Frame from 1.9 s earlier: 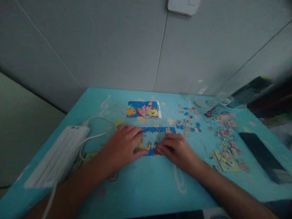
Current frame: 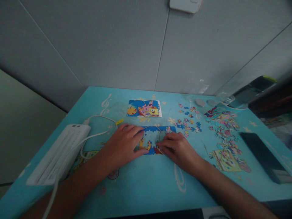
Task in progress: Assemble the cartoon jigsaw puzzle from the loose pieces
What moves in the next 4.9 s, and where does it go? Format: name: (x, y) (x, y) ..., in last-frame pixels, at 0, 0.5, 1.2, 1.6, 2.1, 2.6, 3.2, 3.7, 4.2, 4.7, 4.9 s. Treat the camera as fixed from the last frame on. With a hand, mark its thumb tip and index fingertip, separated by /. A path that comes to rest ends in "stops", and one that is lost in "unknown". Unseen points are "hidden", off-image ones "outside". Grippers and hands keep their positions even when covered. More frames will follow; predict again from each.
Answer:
right hand: (160, 148)/(156, 147) (165, 148)/(158, 147) (162, 146)/(158, 141) (158, 149)/(156, 142) (157, 151)/(157, 148) (159, 149)/(158, 147) (187, 117)/(184, 113) (180, 122)/(178, 120) (180, 124)/(180, 123) (187, 129)/(181, 125) (187, 128)/(182, 125)

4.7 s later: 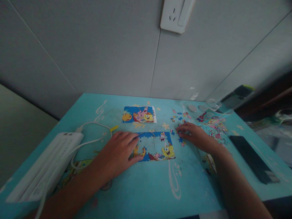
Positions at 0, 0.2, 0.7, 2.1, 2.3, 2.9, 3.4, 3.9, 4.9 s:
pink and blue jigsaw piece: (177, 130) (176, 131) (177, 130) (153, 152) (154, 151) (154, 151) (153, 151) (153, 151) hidden
right hand: (181, 134)/(175, 130) (181, 133)/(176, 130) (180, 132)/(176, 129) (156, 152)/(155, 158) (157, 151)/(156, 155) (156, 151)/(156, 156) (155, 151)/(157, 157) (156, 151)/(156, 153) (160, 145)/(158, 145)

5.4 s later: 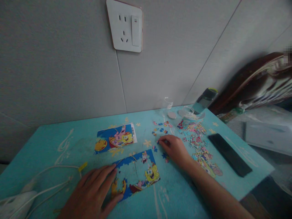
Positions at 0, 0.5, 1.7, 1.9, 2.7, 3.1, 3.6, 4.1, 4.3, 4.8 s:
orange and blue jigsaw piece: hidden hidden hidden (149, 154) (145, 159) (150, 153) (151, 153) (150, 154) stops
left hand: (120, 195)/(118, 172) (122, 192)/(119, 171) (114, 181)/(119, 173) (112, 179)/(119, 171) (112, 177)/(118, 172) (112, 178)/(118, 172) (114, 180)/(118, 173) stops
right hand: (162, 143)/(159, 142) (162, 139)/(160, 138) (151, 153)/(146, 147) (150, 156)/(146, 150) (148, 162)/(144, 158) (153, 152)/(150, 148) (153, 152)/(150, 149) (152, 153)/(149, 150) (151, 154)/(148, 151) (150, 157)/(148, 151)

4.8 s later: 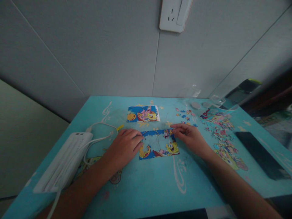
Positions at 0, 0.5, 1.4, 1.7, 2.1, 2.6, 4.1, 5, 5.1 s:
orange and blue jigsaw piece: (172, 131) (175, 128) (173, 136) (174, 137) (161, 149) hidden hidden hidden hidden
red and yellow jigsaw piece: hidden hidden hidden hidden hidden hidden (182, 125) (171, 140) (171, 141)
left hand: (142, 143)/(144, 140) (142, 141)/(144, 139) (144, 143)/(145, 141) (144, 143)/(146, 140) (157, 156)/(155, 153) unknown
right hand: (173, 132)/(170, 128) (178, 129)/(174, 126) (175, 136)/(170, 135) (175, 135)/(169, 129) (162, 149)/(159, 146) (168, 141)/(164, 139) (186, 123)/(183, 125) (174, 139)/(172, 141) (174, 139)/(171, 141)

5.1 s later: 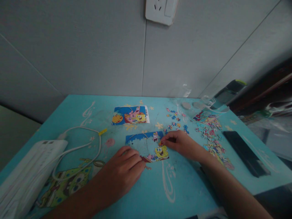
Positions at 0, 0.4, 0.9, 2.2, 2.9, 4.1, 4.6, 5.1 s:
left hand: (144, 167)/(146, 169) (144, 166)/(146, 169) (143, 166)/(145, 168) (148, 169)/(148, 170) (161, 169)/(161, 166) stops
right hand: (164, 142)/(161, 144) (165, 140)/(161, 140) (163, 144)/(160, 144) (162, 146)/(158, 144) (163, 146)/(161, 146) (166, 139)/(163, 139) (163, 142)/(159, 142) (162, 144)/(160, 144)

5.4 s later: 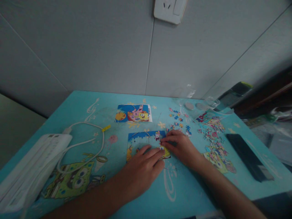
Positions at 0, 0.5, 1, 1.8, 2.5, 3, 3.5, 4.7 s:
left hand: (161, 167)/(161, 166) (161, 167)/(161, 166) (161, 167)/(163, 166) (162, 167)/(168, 161) stops
right hand: (163, 143)/(160, 143) (168, 142)/(164, 142) (168, 171)/(167, 169) (173, 145)/(171, 146) (173, 138)/(170, 138) (172, 139)/(168, 138) stops

